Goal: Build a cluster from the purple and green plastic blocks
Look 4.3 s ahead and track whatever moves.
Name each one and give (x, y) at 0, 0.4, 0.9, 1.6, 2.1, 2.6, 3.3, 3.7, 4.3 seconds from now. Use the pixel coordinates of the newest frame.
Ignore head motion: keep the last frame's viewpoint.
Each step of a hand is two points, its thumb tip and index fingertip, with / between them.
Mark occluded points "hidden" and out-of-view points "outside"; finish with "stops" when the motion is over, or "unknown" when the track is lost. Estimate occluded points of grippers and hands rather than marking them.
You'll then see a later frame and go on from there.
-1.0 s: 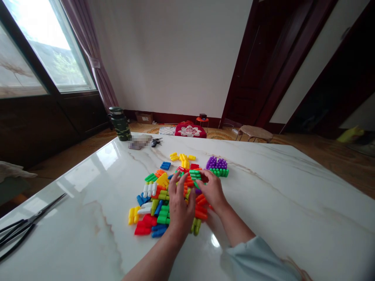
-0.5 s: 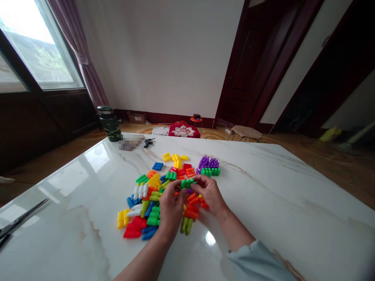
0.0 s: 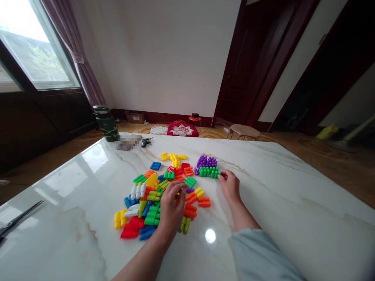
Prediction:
green plastic block: (169, 176) (169, 176) (169, 176) (169, 176) (169, 176) (169, 176) (177, 178) (180, 185) (204, 176)
left hand: (184, 189)/(189, 188) (184, 190)/(189, 189) (184, 190)/(190, 189) (184, 190)/(190, 189) (184, 190)/(190, 190) (185, 195)/(190, 191) (177, 187)/(170, 178) (180, 187)/(182, 179) (181, 188)/(181, 178)
right hand: (219, 175)/(219, 173) (217, 173)/(219, 171) (213, 176)/(211, 177) (213, 175)/(211, 177) (214, 176)/(212, 178) (179, 180)/(169, 171) (182, 176)/(181, 170) (186, 184)/(184, 179) (208, 176)/(209, 176)

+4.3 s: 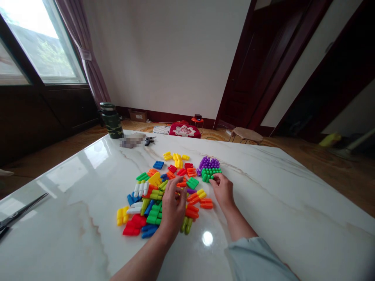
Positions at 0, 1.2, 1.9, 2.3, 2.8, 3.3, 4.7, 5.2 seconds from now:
green plastic block: (192, 183) (192, 183) (193, 181) (218, 182) (215, 176) stops
green plastic block: (156, 209) (156, 209) (156, 209) (156, 209) (156, 209) (156, 209) (161, 200) (165, 192)
left hand: (185, 188)/(185, 179) (184, 188)/(185, 179) (188, 191)/(193, 189) (187, 190)/(191, 189) (188, 191)/(192, 189) (188, 191)/(192, 189) (205, 226)/(211, 206) (202, 216)/(207, 198)
right hand: (211, 178)/(212, 178) (207, 182)/(205, 182) (193, 180)/(192, 177) (220, 178)/(223, 180) (219, 176)/(220, 175) (216, 178)/(215, 181) (164, 200)/(155, 197) unknown

